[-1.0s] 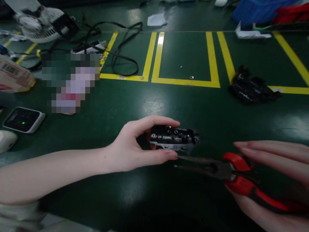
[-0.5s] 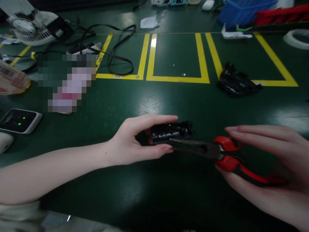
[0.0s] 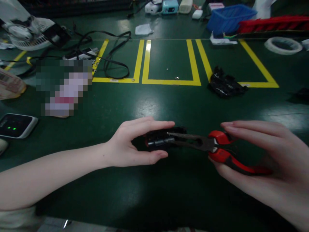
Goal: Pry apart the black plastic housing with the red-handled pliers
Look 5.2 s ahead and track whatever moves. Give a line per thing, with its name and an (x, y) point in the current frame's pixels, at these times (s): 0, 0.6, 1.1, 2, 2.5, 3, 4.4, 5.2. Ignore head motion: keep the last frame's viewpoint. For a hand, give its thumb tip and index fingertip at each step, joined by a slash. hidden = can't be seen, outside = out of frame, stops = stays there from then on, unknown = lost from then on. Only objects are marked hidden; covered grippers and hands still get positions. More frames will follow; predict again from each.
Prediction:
red-handled needle-nose pliers: (217, 146) (218, 145) (214, 146) (209, 142) (206, 142) (206, 140) (207, 141) (205, 139)
left hand: (166, 155)/(178, 124) (165, 156)/(178, 128) (162, 151)/(177, 128) (163, 134)/(175, 130) (163, 134)/(175, 132) (163, 135)/(176, 129) (162, 133)/(175, 131) (163, 132)/(175, 127)
right hand: (214, 152)/(222, 129) (218, 157)/(221, 129) (212, 155)/(215, 131) (208, 149)/(212, 131) (210, 149)/(210, 132) (208, 149)/(208, 128) (207, 151)/(206, 130) (205, 148)/(204, 128)

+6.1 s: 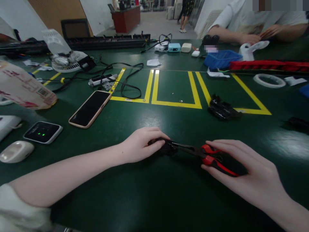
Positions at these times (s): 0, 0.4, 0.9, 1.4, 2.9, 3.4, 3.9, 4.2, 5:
red-handled needle-nose pliers: (206, 154) (211, 153) (211, 154) (208, 153) hidden hidden (203, 157) (203, 158) (202, 162)
black plastic housing: (165, 146) (164, 145) (164, 145) (164, 145) (171, 158) (168, 156) (169, 156) (169, 157) (164, 157)
left hand: (164, 141)/(171, 141) (142, 112)/(138, 101) (145, 118)/(150, 107) (164, 154)/(172, 134) (177, 176)/(177, 153) (176, 170)/(179, 149) (176, 171)/(179, 150) (176, 172)/(179, 152) (175, 171)/(170, 165)
right hand: (207, 162)/(206, 144) (212, 161)/(212, 141) (212, 165)/(213, 144) (209, 162)/(208, 143) unknown

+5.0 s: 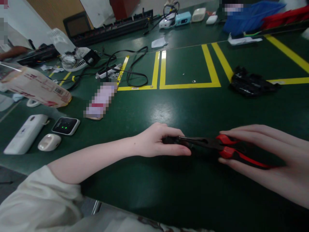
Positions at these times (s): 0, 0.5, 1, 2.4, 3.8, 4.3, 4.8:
red-handled needle-nose pliers: (223, 146) (237, 137) (227, 138) (226, 140) (220, 144) (222, 146) (222, 146)
left hand: (191, 155)/(185, 150) (190, 159)/(196, 139) (186, 148)/(179, 128) (190, 164)/(191, 119) (188, 163)/(190, 126) (190, 166)/(191, 133) (190, 167)/(194, 134)
right hand: (224, 156)/(221, 136) (229, 148)/(233, 126) (228, 148)/(229, 128) (228, 148)/(227, 128) (226, 153)/(220, 134) (227, 156)/(223, 137) (224, 154)/(221, 135)

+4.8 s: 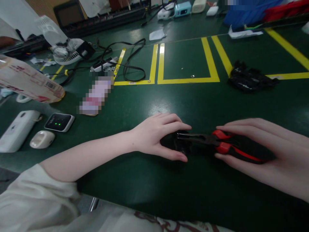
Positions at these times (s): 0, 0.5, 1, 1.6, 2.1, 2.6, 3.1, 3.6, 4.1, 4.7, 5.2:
left hand: (188, 162)/(192, 130) (187, 162)/(191, 132) (189, 162)/(190, 132) (191, 162)/(191, 133) (189, 162)/(190, 133) (188, 162)/(191, 133) (189, 160)/(191, 132) (188, 160)/(190, 133) (189, 160)/(190, 132) (188, 161)/(190, 134) (189, 155)/(189, 133)
right hand: (222, 149)/(219, 130) (218, 151)/(216, 131) (222, 147)/(220, 129) (223, 148)/(220, 129) (222, 149)/(217, 130) (222, 150)/(218, 131) (224, 149)/(217, 130) (224, 148)/(218, 129) (225, 146)/(219, 127) (224, 148)/(218, 129) (227, 147)/(226, 128)

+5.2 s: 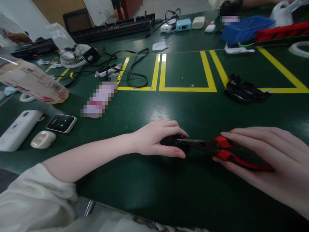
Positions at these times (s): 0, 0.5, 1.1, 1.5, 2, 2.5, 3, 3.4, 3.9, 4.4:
red-handled needle-nose pliers: (221, 148) (219, 146) (224, 142) (219, 133) (218, 130) (219, 130) (222, 129) stops
black plastic housing: (176, 144) (176, 145) (177, 149) (179, 146) (181, 145) (186, 142) (187, 147) (188, 153) (185, 156) (192, 172)
small metal pin: hidden hidden hidden hidden hidden hidden hidden hidden (197, 158) (195, 168)
left hand: (188, 160)/(188, 140) (187, 165)/(188, 140) (183, 164)/(189, 140) (183, 159)/(186, 140) (185, 162)/(189, 144) (181, 140)/(184, 141) (201, 159)/(202, 160) (205, 165)/(210, 150) (187, 177)/(195, 142) (195, 197)/(208, 154)
right hand: (223, 154)/(222, 136) (222, 154)/(220, 137) (223, 150)/(223, 131) (219, 143)/(220, 125) (220, 139)/(219, 121) (220, 139)/(219, 122) (222, 164)/(206, 158) (217, 161)/(208, 160) (207, 158)/(204, 159) (209, 172)/(201, 171)

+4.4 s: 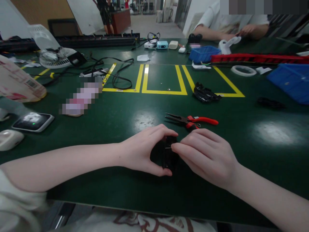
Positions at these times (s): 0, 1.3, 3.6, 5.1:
red-handled needle-nose pliers: (190, 122) (190, 122) (187, 118) (170, 124)
black plastic housing: (167, 153) (166, 152) hidden (151, 125)
left hand: (170, 174)/(178, 137) (170, 174)/(174, 139) outside/(190, 169) (156, 137)/(157, 114)
right hand: (178, 149)/(173, 149) (173, 145)/(170, 146) (182, 120)/(183, 113) (169, 123)/(169, 123)

